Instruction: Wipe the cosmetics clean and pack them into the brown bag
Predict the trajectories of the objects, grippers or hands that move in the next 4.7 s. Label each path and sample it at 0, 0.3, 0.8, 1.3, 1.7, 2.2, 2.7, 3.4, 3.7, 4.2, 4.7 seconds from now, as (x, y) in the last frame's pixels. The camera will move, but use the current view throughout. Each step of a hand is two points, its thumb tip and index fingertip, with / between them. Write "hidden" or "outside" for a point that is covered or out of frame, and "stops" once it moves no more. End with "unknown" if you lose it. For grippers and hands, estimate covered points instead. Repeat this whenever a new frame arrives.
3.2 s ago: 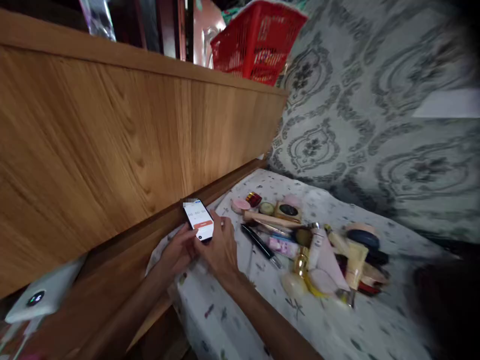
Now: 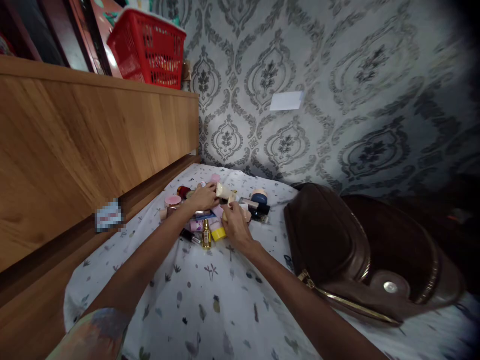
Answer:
blue cloth: hidden (214, 214) (214, 214) (214, 214) (214, 214) (207, 207) (199, 197) (194, 224) (233, 239) stops
red jar with rose-gold lid: (257, 226) (257, 226) (257, 226) (257, 226) (257, 226) (237, 219) stops
pale pink tube: hidden (204, 198) (194, 191) stops
pink compact with clear lid: (215, 181) (212, 181) (220, 172) (221, 170) (211, 185) stops
cream bottle with round cap: (223, 192) (218, 201) stops
left hand: (220, 201)/(219, 200) (206, 188)/(205, 189) (223, 176)/(223, 170) (221, 170)/(224, 168) (209, 182)/(211, 182) (218, 211)/(220, 214) (193, 194)/(190, 198) (188, 220)/(187, 220) (226, 247)/(230, 247) (227, 246)/(232, 246) (229, 246)/(232, 242)
right hand: (227, 217)/(220, 209) (222, 207)/(219, 196) (222, 187)/(226, 186) (230, 185)/(228, 192) (231, 187)/(231, 193) (237, 210)/(238, 201) (249, 233)/(248, 220) (251, 252)/(247, 238) (251, 253)/(246, 239) (250, 252)/(246, 240) (248, 250)/(246, 239)

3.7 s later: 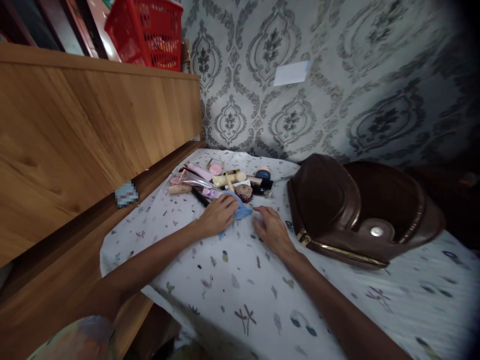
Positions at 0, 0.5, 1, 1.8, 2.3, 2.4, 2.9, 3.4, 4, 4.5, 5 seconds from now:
blue cloth: (239, 208) (239, 207) (239, 209) (240, 208) (241, 208) (242, 210) (249, 234) (248, 228) (245, 220) (236, 213) (235, 212)
red jar with rose-gold lid: (244, 192) (244, 192) (244, 192) (244, 192) (244, 192) (244, 192) (244, 192) (244, 192) (244, 192) (243, 192) (253, 204)
left hand: (232, 214)/(236, 214) (233, 214)/(238, 214) (235, 215)/(237, 212) (238, 215)/(237, 214) (233, 212)/(238, 211) (235, 215)/(242, 215) (254, 242)/(252, 230) (247, 233)/(245, 226) (238, 223)/(241, 215) (230, 214)/(229, 214) (232, 210)/(235, 207)
right hand: (255, 219)/(250, 209) (255, 219)/(251, 211) (253, 218)/(251, 210) (253, 220)/(251, 212) (252, 220)/(249, 214) (252, 221)/(249, 215) (252, 216)/(246, 212) (251, 215)/(246, 212) (253, 213)/(248, 207) (237, 194)/(243, 186) unknown

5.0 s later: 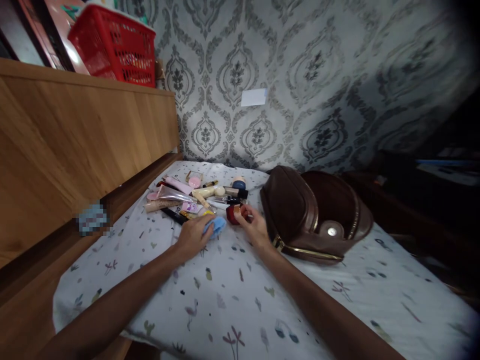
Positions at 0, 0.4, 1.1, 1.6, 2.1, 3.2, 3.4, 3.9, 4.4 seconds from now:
blue cloth: (216, 225) (225, 213) (228, 223) (229, 229) (221, 224) (228, 230) (233, 231) (227, 234) (228, 236)
red jar with rose-gold lid: (232, 215) (244, 228) (240, 232) (240, 237) (234, 239) (239, 247) stops
left hand: (212, 224)/(216, 220) (223, 213)/(230, 208) (234, 221)/(236, 221) (239, 231)/(241, 221) (233, 221)/(227, 227) (238, 227)/(240, 228) (241, 231)/(242, 232) (239, 228)/(238, 231) (240, 229)/(237, 237)

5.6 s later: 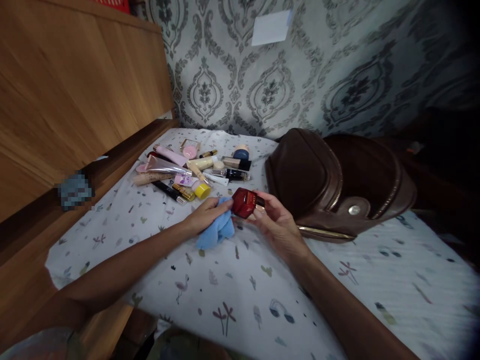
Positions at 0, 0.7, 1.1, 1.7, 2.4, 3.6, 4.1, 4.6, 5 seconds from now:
blue cloth: (215, 229) (215, 232) (220, 222) (227, 225) (230, 237) (318, 200) (322, 194) (325, 193) (327, 193)
red jar with rose-gold lid: (247, 204) (239, 208) (245, 213) (255, 206) (256, 210) (367, 143) (339, 149) (320, 154) (307, 157)
left hand: (235, 200)/(233, 213) (235, 204)/(244, 213) (243, 218)/(241, 207) (241, 208)/(244, 198) (246, 212)/(249, 208) (332, 187)/(334, 187) (319, 189)/(346, 188) (325, 189)/(351, 187) (327, 191)/(353, 187)
right hand: (254, 208)/(255, 195) (239, 223)/(242, 200) (235, 225)/(243, 194) (243, 216)/(254, 197) (241, 222)/(257, 191) (348, 151)/(368, 138) unknown

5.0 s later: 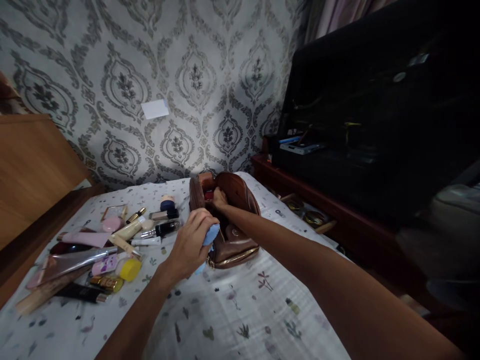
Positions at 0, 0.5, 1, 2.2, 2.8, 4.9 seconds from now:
blue cloth: (210, 237) (210, 237) (210, 236) (190, 258) (180, 280) (151, 290)
left hand: (210, 235)/(221, 226) (209, 234)/(222, 226) (209, 234)/(222, 225) (185, 248)/(192, 221) (173, 287)/(172, 275) (138, 282)/(146, 280)
right hand: (202, 191)/(206, 188) (202, 190)/(205, 186) (201, 190)/(205, 187) (200, 184)/(204, 181) (162, 238)/(155, 232) (137, 274)/(130, 264)

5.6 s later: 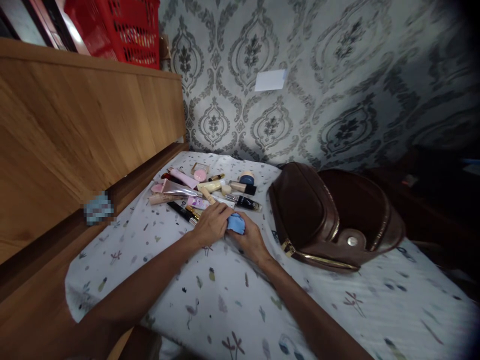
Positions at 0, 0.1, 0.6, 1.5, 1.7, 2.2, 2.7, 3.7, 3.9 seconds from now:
blue cloth: (235, 224) (237, 223) (237, 219) (229, 214) (229, 215) (228, 216) hidden hidden hidden
metallic pink tube: (177, 189) (177, 189) (177, 189) (177, 189) (177, 189) (177, 189) (177, 189) (169, 205) (173, 205)
small dark cosmetic container: (229, 232) (229, 232) (242, 226) hidden hidden hidden hidden hidden hidden
left hand: (225, 218)/(233, 216) (228, 218)/(234, 215) (233, 216)/(234, 213) (221, 218)/(225, 206) (221, 218)/(224, 206) (220, 217)/(225, 204) (223, 217)/(229, 206) (225, 218)/(230, 204) (226, 217)/(232, 208)
right hand: (229, 228)/(229, 216) (230, 228)/(229, 216) (230, 223)/(230, 214) (200, 180)/(202, 172) (196, 179)/(198, 171) (190, 181)/(190, 175) (177, 182)/(168, 180) (168, 192)/(168, 197) (174, 191)/(177, 196)

